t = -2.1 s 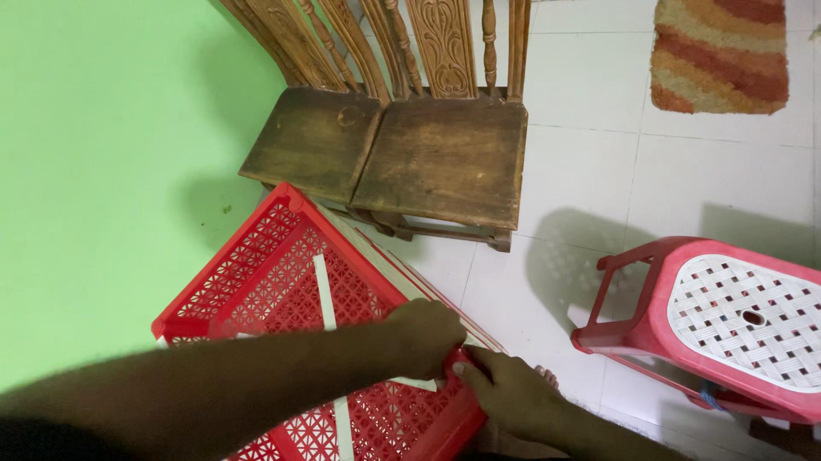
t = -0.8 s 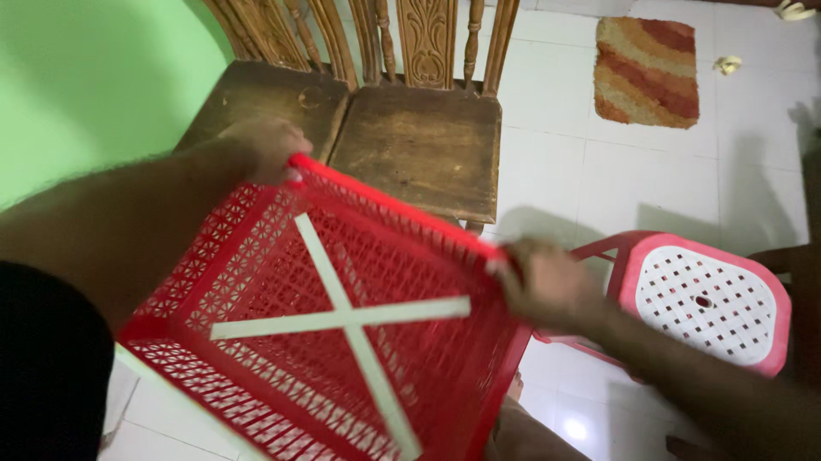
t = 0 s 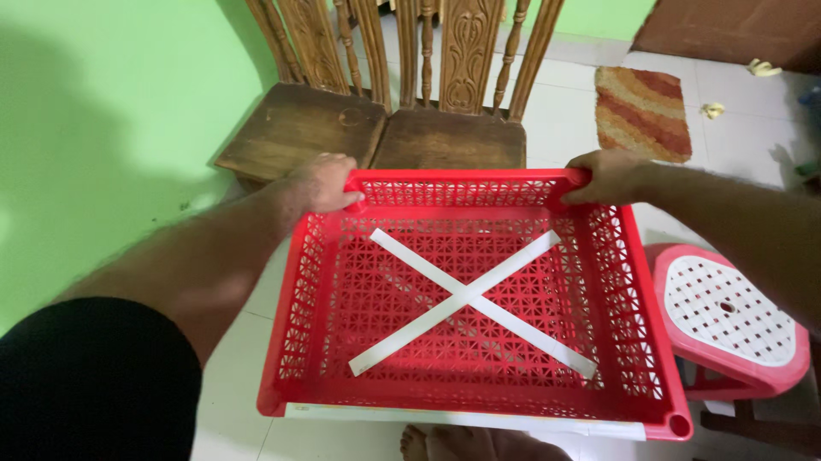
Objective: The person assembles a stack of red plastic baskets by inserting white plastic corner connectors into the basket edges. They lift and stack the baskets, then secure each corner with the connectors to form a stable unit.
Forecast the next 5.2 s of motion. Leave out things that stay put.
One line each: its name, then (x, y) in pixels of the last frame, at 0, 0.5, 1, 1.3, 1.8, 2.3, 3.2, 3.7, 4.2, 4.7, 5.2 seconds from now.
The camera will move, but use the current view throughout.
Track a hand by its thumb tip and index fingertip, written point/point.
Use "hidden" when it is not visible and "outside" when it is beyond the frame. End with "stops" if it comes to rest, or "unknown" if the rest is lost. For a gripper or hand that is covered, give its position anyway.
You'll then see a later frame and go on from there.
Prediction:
red plastic basket with white X: (464, 297) (461, 309) (483, 304) (480, 304) (473, 302) stops
red and white tiered basket rack: (449, 327) (462, 336) (477, 330) (475, 327) (467, 328) (468, 328) (471, 329) (468, 324) stops
left hand: (361, 201)/(349, 175) (493, 173)/(475, 188) (542, 209)/(549, 211) (543, 211)/(552, 210) (538, 209)/(556, 209) (546, 213)/(564, 208) (543, 209)/(558, 205) (540, 211)/(553, 207) (543, 212)/(555, 208) (548, 208)/(561, 202) (549, 207)/(556, 204)
right hand: (569, 203)/(576, 181) (568, 218)/(571, 197) (576, 209)/(573, 205) (579, 212)/(577, 206) (580, 209)/(577, 215) (580, 204)/(576, 205) (577, 206)/(571, 205) (572, 204)/(568, 200) stops

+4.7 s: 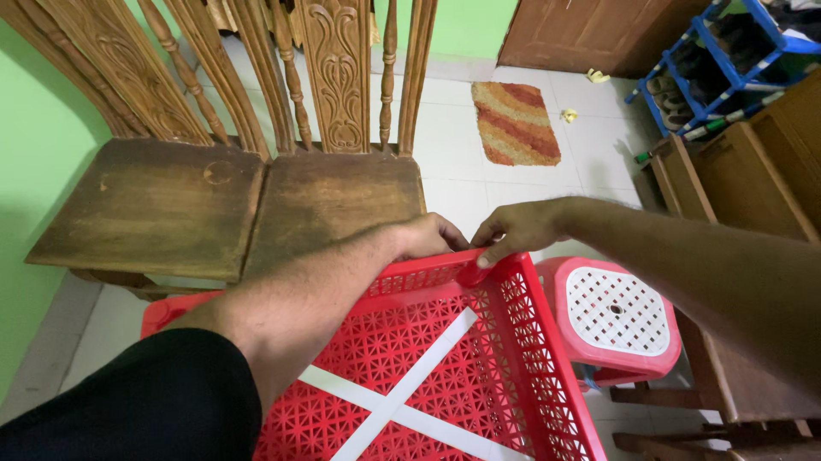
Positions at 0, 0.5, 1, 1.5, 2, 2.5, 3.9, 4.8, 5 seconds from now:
red plastic basket with white X: (395, 388) (395, 389) (392, 380) (394, 384) (396, 380) (396, 381) (390, 378) (382, 401) (387, 395)
red and white tiered basket rack: (395, 416) (395, 417) (391, 411) (390, 414) (392, 408) (392, 407) (385, 408) (391, 448) (398, 440)
left hand: (458, 264)/(469, 253) (458, 261)/(464, 256) (468, 265)/(472, 251) (467, 260)/(476, 251) (469, 265)/(489, 254) (469, 265)/(487, 253) (466, 263)/(485, 246) (132, 431)/(75, 401) outside
right hand: (480, 267)/(473, 258) (480, 270)/(473, 260) (479, 261)/(482, 245) (481, 274)/(484, 245) (477, 272)/(482, 240) (478, 270)/(484, 238) (471, 265)/(493, 231) outside outside

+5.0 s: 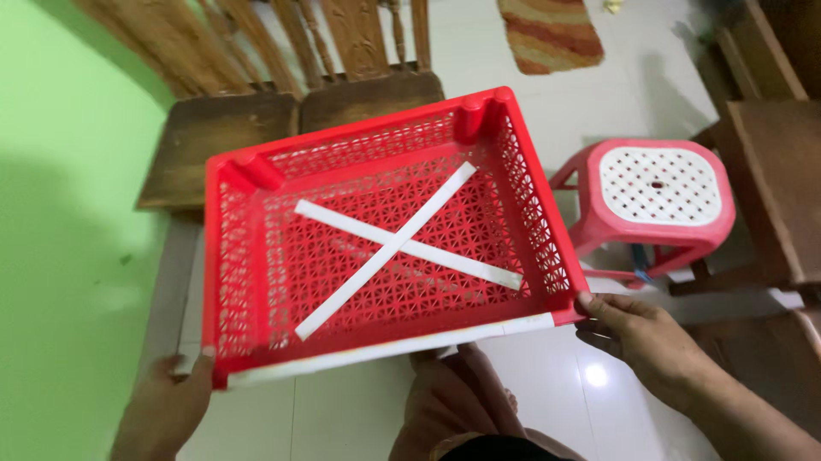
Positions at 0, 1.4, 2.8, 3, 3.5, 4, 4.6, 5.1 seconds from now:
red plastic basket with white X: (391, 241) (361, 304) (368, 342) (366, 353) (349, 345) (340, 352) (354, 359) (360, 356)
red and white tiered basket rack: (404, 275) (385, 331) (474, 301) (466, 299) (439, 282) (407, 285) (418, 286) (426, 289)
left hand: (211, 351)/(174, 359) (450, 253)/(422, 235) (485, 341)/(463, 339) (479, 342)/(463, 339) (478, 354)/(468, 343) (494, 349)/(470, 345) (515, 353)/(476, 357) (522, 357)/(474, 356)
right hand: (591, 295)/(569, 305) (517, 221)/(511, 221) (489, 326)/(478, 341) (482, 332)/(480, 350) (477, 343)/(471, 355) (501, 353)/(469, 338) (506, 363)/(479, 351) (503, 370)/(473, 354)

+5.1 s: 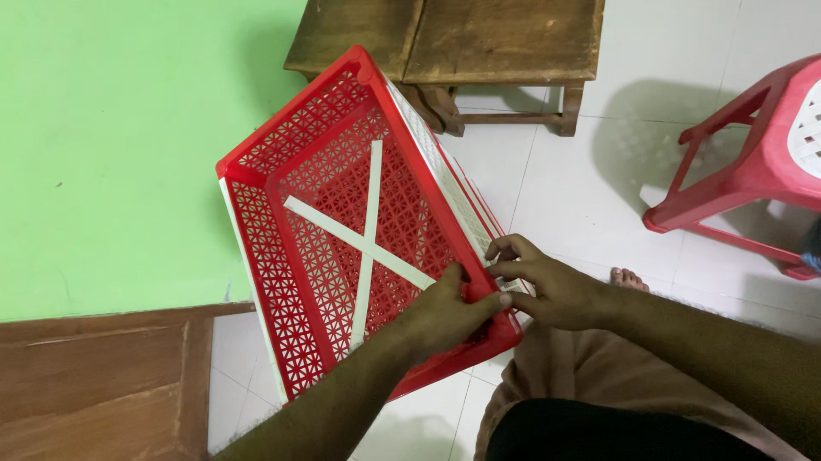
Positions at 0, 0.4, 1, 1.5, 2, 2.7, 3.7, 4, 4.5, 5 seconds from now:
red plastic basket with white X: (362, 243) (361, 243) (354, 240) (349, 249) (344, 257) (331, 267) (363, 245) (359, 245) (363, 242) (366, 231)
red and white tiered basket rack: (446, 199) (451, 201) (426, 216) (385, 260) (376, 266) (368, 281) (457, 218) (451, 215) (447, 205) (451, 192)
left hand: (507, 297)/(477, 278) (500, 297)/(478, 284) (484, 286)/(491, 285) (478, 283)/(493, 288) (471, 286)/(489, 288) (455, 292)/(469, 297) (477, 296)/(472, 293) (478, 287)/(475, 287) (484, 284)/(489, 286) (494, 243)/(502, 244)
right hand: (501, 301)/(480, 276) (507, 291)/(488, 271) (476, 314)/(474, 300) (490, 286)/(487, 305) (487, 293)/(478, 310) (464, 359)/(478, 340) (537, 309)/(558, 331) (526, 329)/(545, 323) (536, 332)/(535, 308) (559, 292)/(551, 279)

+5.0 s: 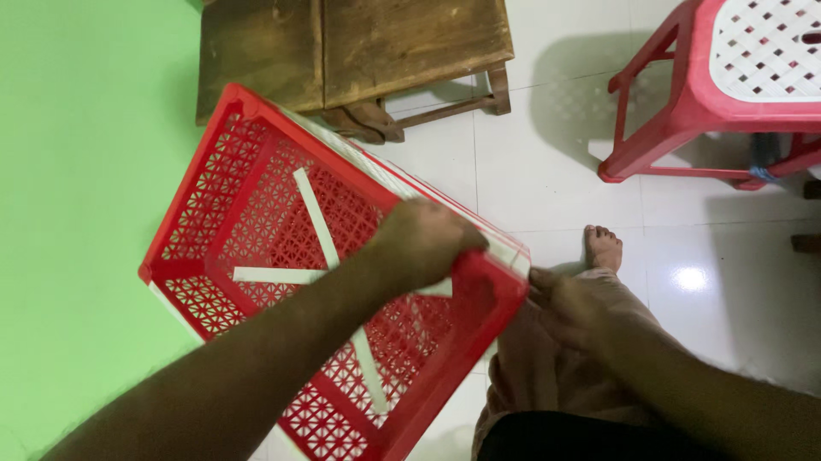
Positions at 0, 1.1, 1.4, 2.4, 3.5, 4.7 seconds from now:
red plastic basket with white X: (331, 275) (241, 257) (236, 265) (309, 253) (317, 252) (317, 250)
red and white tiered basket rack: (410, 211) (420, 267) (418, 267) (464, 256) (345, 380) (340, 368)
left hand: (468, 256)/(476, 254) (297, 176)/(317, 153) (276, 175)/(299, 150) (382, 127)/(393, 111) (191, 302)/(144, 296) (188, 266)/(177, 261)
right hand: (545, 283)/(533, 271) (430, 211)/(427, 199) (420, 205)/(417, 202) (484, 130)/(479, 150) (463, 205)/(470, 198) (443, 193)/(490, 159)

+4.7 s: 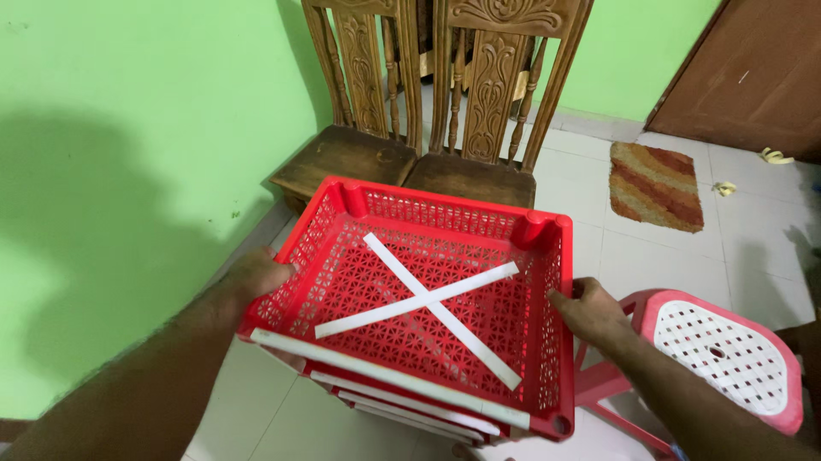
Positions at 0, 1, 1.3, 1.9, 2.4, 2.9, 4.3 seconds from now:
red plastic basket with white X: (421, 300) (445, 293) (437, 292) (439, 284) (435, 294) (427, 308) (736, 247)
red and white tiered basket rack: (404, 400) (417, 314) (408, 307) (412, 305) (404, 317) (404, 317) (442, 275)
left hand: (295, 270)/(277, 264) (343, 208)/(345, 211) (335, 208)/(338, 207) (319, 220)/(313, 216) (324, 224)/(320, 227) (319, 233)/(315, 236) (543, 215)/(562, 195)
right hand: (547, 290)/(570, 288) (584, 238)/(577, 243) (582, 256)/(578, 269) (593, 345)/(614, 361) (579, 427)/(602, 448) outside (786, 366)/(783, 378)

